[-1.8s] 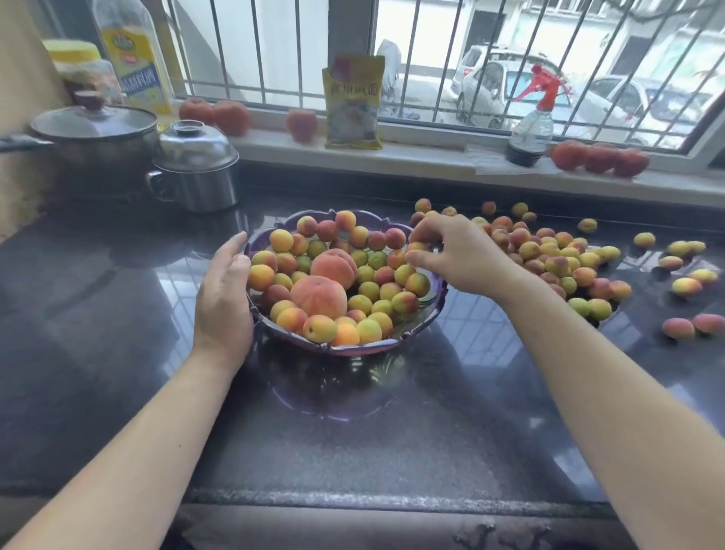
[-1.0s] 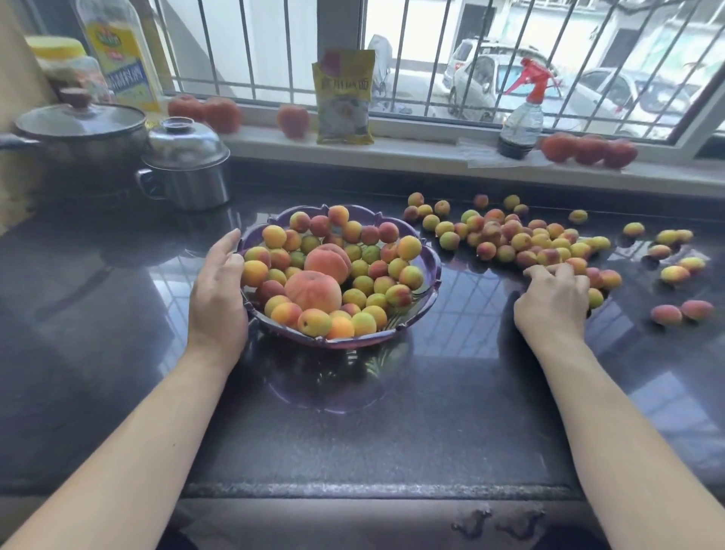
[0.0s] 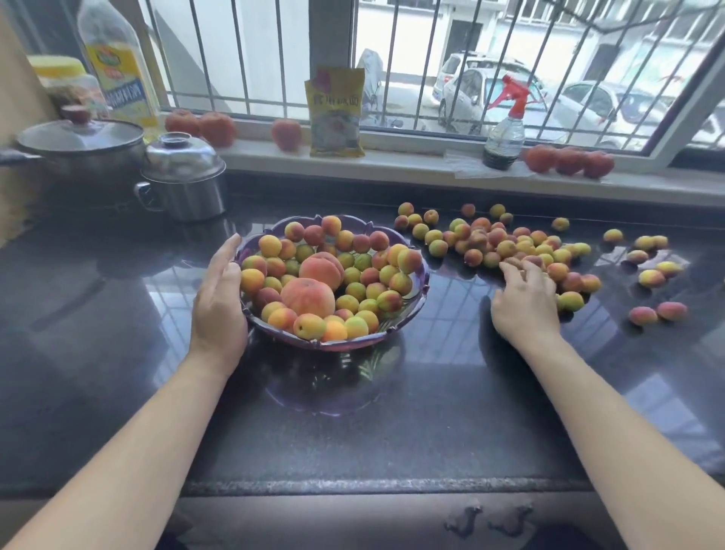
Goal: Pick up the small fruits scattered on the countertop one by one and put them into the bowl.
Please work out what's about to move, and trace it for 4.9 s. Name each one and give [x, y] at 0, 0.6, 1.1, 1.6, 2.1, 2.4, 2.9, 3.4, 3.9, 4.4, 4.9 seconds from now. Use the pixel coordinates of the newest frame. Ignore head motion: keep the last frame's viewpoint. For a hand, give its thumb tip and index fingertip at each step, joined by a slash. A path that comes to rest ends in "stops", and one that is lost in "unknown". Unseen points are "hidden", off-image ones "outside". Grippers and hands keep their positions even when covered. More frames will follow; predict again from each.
purple fruit bowl: [331, 284] [337, 294] [336, 295] [336, 295] stops
small yellow-red fruit: [409, 261] [409, 261] [409, 261] [409, 261] [409, 261] [409, 261] [409, 261] [409, 261] [350, 234] [363, 256] [363, 256]
small yellow-red fruit: hidden [490, 275] [395, 279] [395, 279] [395, 279] [395, 279] [395, 279] [395, 279] hidden hidden hidden
small yellow-orange fruit: hidden hidden hidden hidden [448, 227] [386, 253] [386, 253] [386, 253] hidden hidden hidden
left hand: [228, 262]/[240, 234] [201, 277]/[219, 270] [235, 292]/[239, 256] [232, 285]/[238, 256] [234, 285]/[240, 255] [236, 288]/[237, 257] [230, 291]/[235, 257] [232, 290]/[237, 268] stops
right hand: [504, 289]/[506, 266] [483, 274]/[485, 267] [435, 235]/[430, 236] [467, 264]/[472, 246] [446, 223]/[454, 223] [434, 226]/[431, 219] [462, 261]/[464, 247] [400, 232]/[400, 228] [349, 240]/[343, 222] [402, 256]/[398, 237] [447, 325]/[447, 312]

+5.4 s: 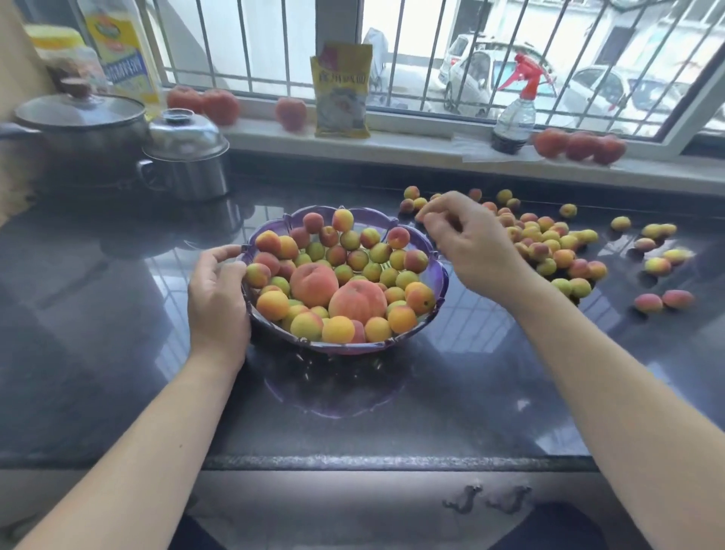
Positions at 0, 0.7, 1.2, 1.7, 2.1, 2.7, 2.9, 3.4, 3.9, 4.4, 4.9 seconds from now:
small green fruit: hidden [441, 230] [366, 209] [364, 219] [367, 213] [370, 235] stops
small yellow fruit: hidden hidden hidden hidden hidden hidden hidden [446, 214] [385, 226] hidden hidden
right hand: [429, 216]/[419, 223] [432, 232]/[441, 220] [360, 216]/[359, 200] [361, 229]/[355, 204] [364, 225]/[357, 201] [443, 227]/[437, 210] [447, 238]/[446, 218] [441, 215]/[442, 204] [444, 201]/[435, 196] [437, 227]/[434, 208] [430, 225]/[440, 219]

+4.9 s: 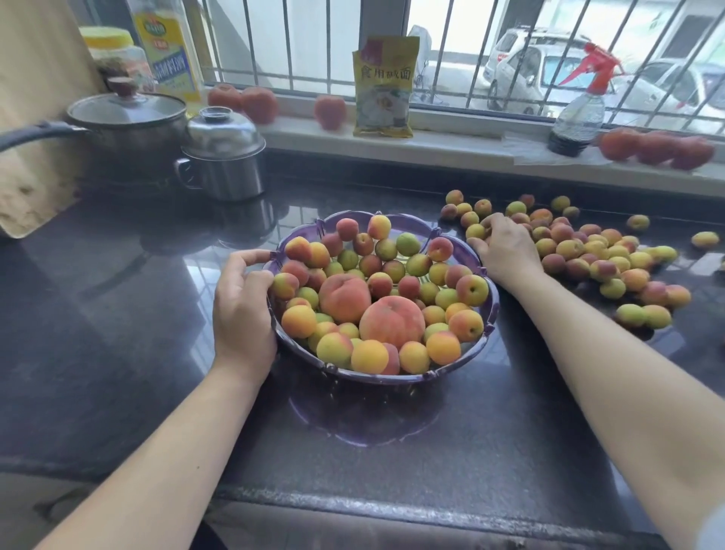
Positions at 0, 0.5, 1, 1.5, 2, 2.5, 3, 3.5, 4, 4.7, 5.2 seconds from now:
small yellow-red fruit: [485, 230] [399, 266] [368, 263] stops
small red-green fruit: hidden hidden hidden hidden hidden hidden [451, 214] [407, 233] [341, 262] stops
small yellow-green fruit: hidden hidden hidden hidden hidden hidden hidden hidden hidden [402, 220] [385, 250]
right hand: [474, 235]/[485, 229] [411, 246]/[420, 255] [417, 267]/[405, 261] [404, 277]/[392, 257] [465, 208]/[451, 210] [448, 227]/[452, 202] [448, 216]/[455, 211] [384, 217]/[379, 202] [467, 219]/[468, 207] [398, 227]/[390, 210] [471, 241]/[467, 221]

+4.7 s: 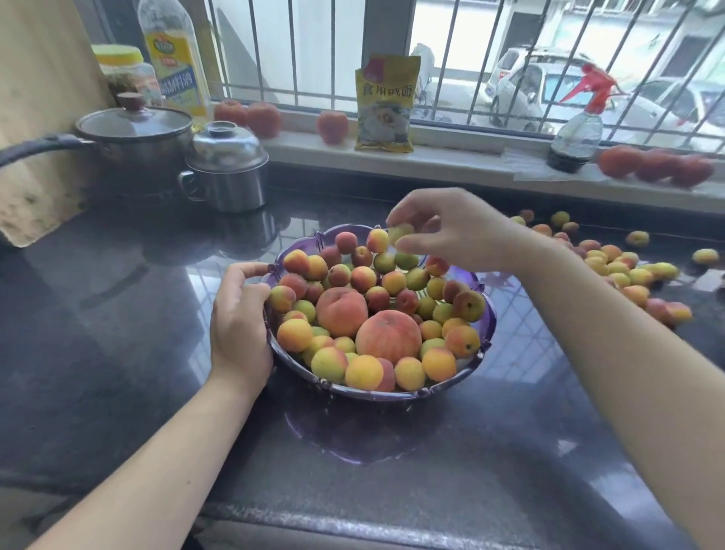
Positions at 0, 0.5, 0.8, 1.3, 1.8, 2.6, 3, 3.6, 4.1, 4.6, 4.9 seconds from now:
purple fruit bowl: [379, 314] [379, 314] [379, 314] [379, 314] [379, 314] [379, 314] [379, 314] [379, 314] [379, 314] [385, 308] [395, 318]
small yellow-green fruit: [400, 235] [382, 265] stops
small orange-red fruit: hidden [464, 227] [456, 220] [435, 201] [350, 263] stops
small orange fruit: [453, 212] [453, 212] [453, 212] [453, 212] [453, 212] [450, 212] [455, 241] [430, 300] stops
left hand: [266, 285]/[280, 272] [266, 283]/[279, 270] [263, 287]/[280, 275] [266, 287]/[281, 275] [265, 285]/[281, 271] [267, 287]/[282, 276] [267, 283]/[281, 276] [266, 286]/[278, 273] [265, 285]/[280, 274] [272, 294]/[282, 287] [264, 319]/[271, 332]
right hand: [395, 241]/[388, 225] [470, 255]/[466, 236] [452, 232]/[453, 216] [432, 198]/[430, 191] [458, 206]/[446, 198] [447, 215]/[450, 205] [450, 240]/[448, 239] [443, 234]/[435, 239] [422, 236]/[415, 235] [542, 293]/[546, 263] [542, 283]/[555, 263]

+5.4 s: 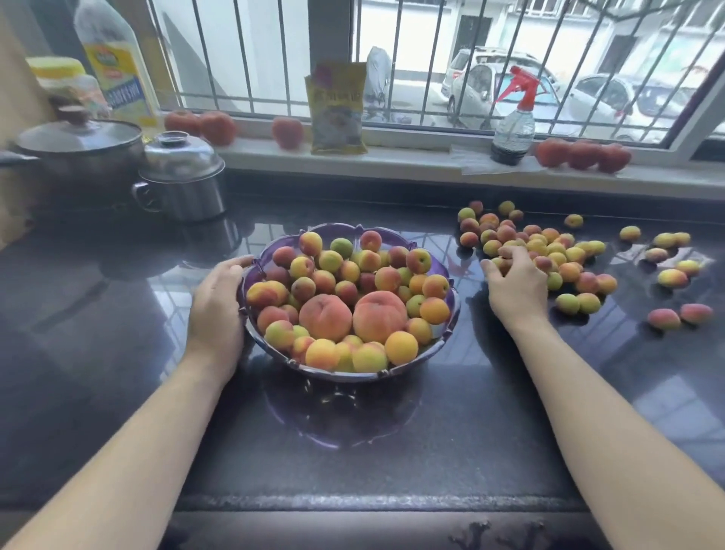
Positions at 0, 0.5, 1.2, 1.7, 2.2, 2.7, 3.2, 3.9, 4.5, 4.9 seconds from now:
purple fruit bowl: [349, 304] [352, 302] [365, 294] [368, 295] [368, 294] [371, 296] [386, 298] stops
small yellow-green fruit: [501, 265] [329, 242] [358, 254] stops
small green fruit: [568, 304] hidden hidden [560, 308] [376, 273] [392, 276] stops
small yellow-red fruit: [588, 303] [588, 303] [588, 303] [588, 303] [588, 303] [570, 301] [552, 299] [373, 282] stops
left hand: [239, 268]/[263, 262] [242, 272]/[272, 268] [257, 287]/[265, 242] [265, 306]/[265, 267] [262, 288]/[292, 298] [269, 293]/[295, 296] [286, 293]/[307, 290] [285, 291]/[308, 287] [284, 291]/[308, 296] [283, 291]/[307, 287]
right hand: [489, 258]/[498, 251] [342, 247]/[336, 233] [551, 303]/[550, 283] [557, 307]/[564, 293] [366, 274]/[362, 259] [559, 318]/[567, 294] [537, 299]/[543, 280] [478, 242]/[471, 238] [514, 274]/[510, 260] [520, 279]/[521, 263]

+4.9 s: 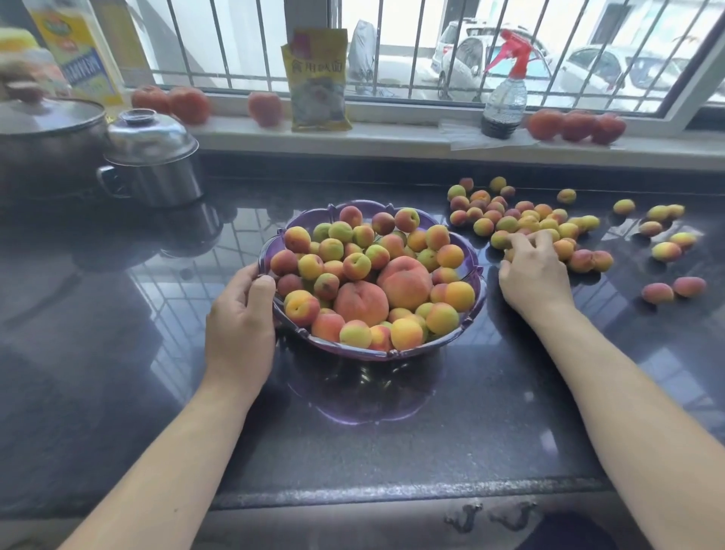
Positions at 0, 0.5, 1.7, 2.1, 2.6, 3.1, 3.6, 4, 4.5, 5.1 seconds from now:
small yellow fruit: [511, 255] [410, 193] [354, 242] stops
small green blushed fruit: hidden hidden [500, 248] [416, 189] [331, 252] stops
small green fruit: hidden hidden hidden hidden hidden hidden [521, 261] [441, 237] [382, 273] [382, 273]
left hand: [260, 278]/[287, 273] [261, 276]/[286, 269] [260, 278]/[287, 274] [263, 277]/[286, 271] [263, 278]/[286, 270] [264, 280]/[284, 270] [262, 280]/[282, 265] [263, 278]/[283, 266] [260, 277]/[285, 272] [266, 278]/[255, 229]
right hand: [511, 257]/[513, 241] [399, 198]/[405, 179] [500, 249]/[500, 230] [410, 200]/[415, 170] [465, 210]/[454, 205] [521, 267]/[531, 246] [523, 261]/[532, 248] [435, 247]/[437, 222] [517, 249]/[513, 237] [532, 269]/[532, 261]

